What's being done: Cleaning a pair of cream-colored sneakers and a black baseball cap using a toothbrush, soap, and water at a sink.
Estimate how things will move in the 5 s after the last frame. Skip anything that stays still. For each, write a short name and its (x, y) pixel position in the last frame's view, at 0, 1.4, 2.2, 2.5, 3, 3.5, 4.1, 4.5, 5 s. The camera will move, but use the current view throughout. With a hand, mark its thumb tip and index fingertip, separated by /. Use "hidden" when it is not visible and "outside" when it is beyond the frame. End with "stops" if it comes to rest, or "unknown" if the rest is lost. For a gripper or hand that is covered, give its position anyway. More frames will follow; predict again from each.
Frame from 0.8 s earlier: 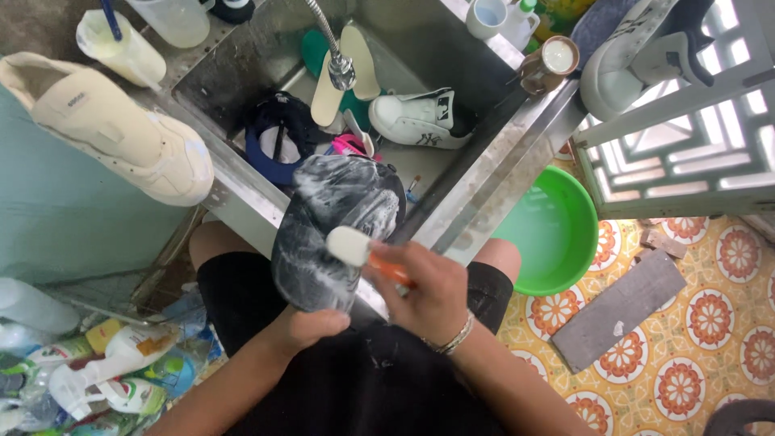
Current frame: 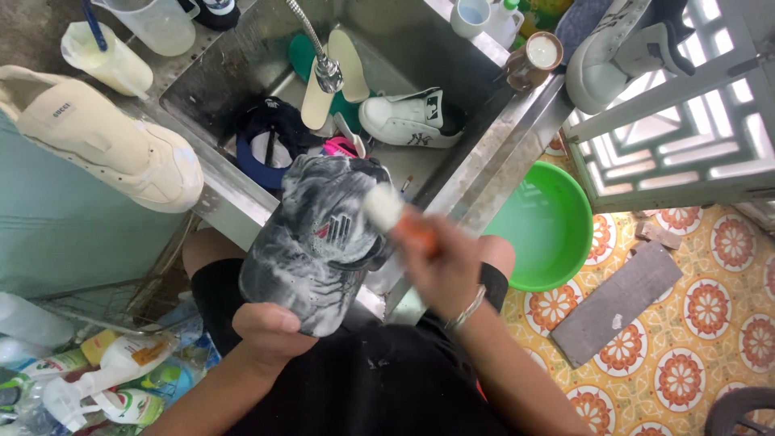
black baseball cap with red logo: (317, 240) (328, 243) (334, 219) (337, 219) (328, 228) (329, 224) (312, 221) (338, 234) (294, 204)
white scrub brush with orange handle: (400, 220) (418, 225) (363, 264) (359, 267) (401, 251) (376, 286) (423, 203) (413, 210) (390, 174)
left hand: (281, 316)/(318, 232) (277, 306)/(327, 243) (283, 295)/(332, 232) (297, 312)/(347, 253) (278, 298)/(326, 227) (261, 285)/(330, 219) (309, 317)/(337, 240) (222, 315)/(344, 239) (242, 225)/(271, 196)
right hand: (398, 241)/(403, 230) (401, 249)/(411, 233) (377, 269)/(386, 249) (369, 276)/(381, 256) (385, 266)/(401, 251) (396, 277)/(409, 263) (412, 220)/(412, 217) (399, 237)/(384, 223) (390, 197)/(390, 192)

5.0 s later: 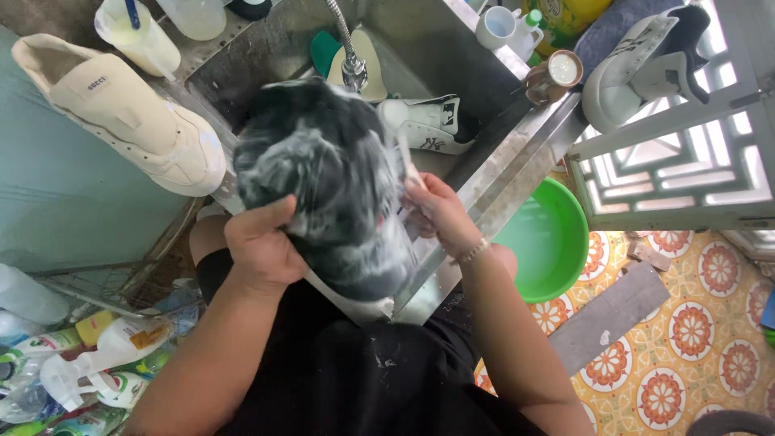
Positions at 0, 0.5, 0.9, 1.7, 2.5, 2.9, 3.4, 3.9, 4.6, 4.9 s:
black baseball cap with red logo: (325, 188) (279, 188) (288, 197) (345, 225) (348, 204) (367, 206) (381, 216) (381, 216) (375, 205) (382, 201)
white scrub brush with orange handle: (409, 167) (407, 182) (406, 193) (432, 194) (392, 243) (462, 201) (413, 221) (446, 194) (399, 243) (389, 254)
left hand: (273, 204)/(302, 178) (230, 199)/(263, 165) (291, 245)/(295, 222) (344, 278)/(364, 238) (361, 283)/(367, 277) (319, 211)/(372, 189) (361, 238)/(386, 208) (386, 274)/(403, 231) (336, 212)/(377, 227) (342, 224)/(373, 215)
right hand: (408, 190)/(407, 185) (365, 231)/(360, 225) (409, 206)/(407, 188) (425, 207)/(436, 196) (414, 245)/(419, 229) (454, 210)/(466, 193) (411, 236)/(426, 218) (431, 217)/(440, 202) (396, 259)/(408, 241) (399, 257)/(410, 243)

